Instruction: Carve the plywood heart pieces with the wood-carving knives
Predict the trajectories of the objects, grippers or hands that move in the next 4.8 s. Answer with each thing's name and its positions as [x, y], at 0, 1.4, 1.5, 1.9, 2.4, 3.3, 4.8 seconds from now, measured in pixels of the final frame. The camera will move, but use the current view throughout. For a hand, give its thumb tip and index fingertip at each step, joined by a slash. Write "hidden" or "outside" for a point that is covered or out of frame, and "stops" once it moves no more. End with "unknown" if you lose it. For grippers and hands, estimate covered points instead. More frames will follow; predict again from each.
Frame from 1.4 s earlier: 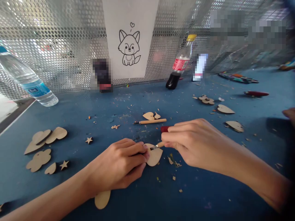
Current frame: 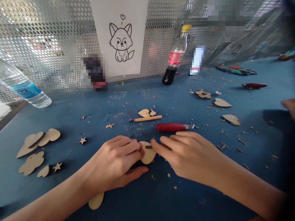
left hand: [146, 165]/[142, 160] [150, 162]/[146, 146] [150, 162]/[146, 147] [148, 161]/[147, 150] [152, 161]/[149, 154] [152, 162]/[147, 148] [147, 162]/[149, 147]
right hand: [167, 148]/[155, 145] [163, 146]/[157, 149] [161, 145]/[157, 149] [160, 145]/[158, 150] [161, 148]/[161, 155] [162, 145]/[160, 152] [168, 156]/[157, 157]

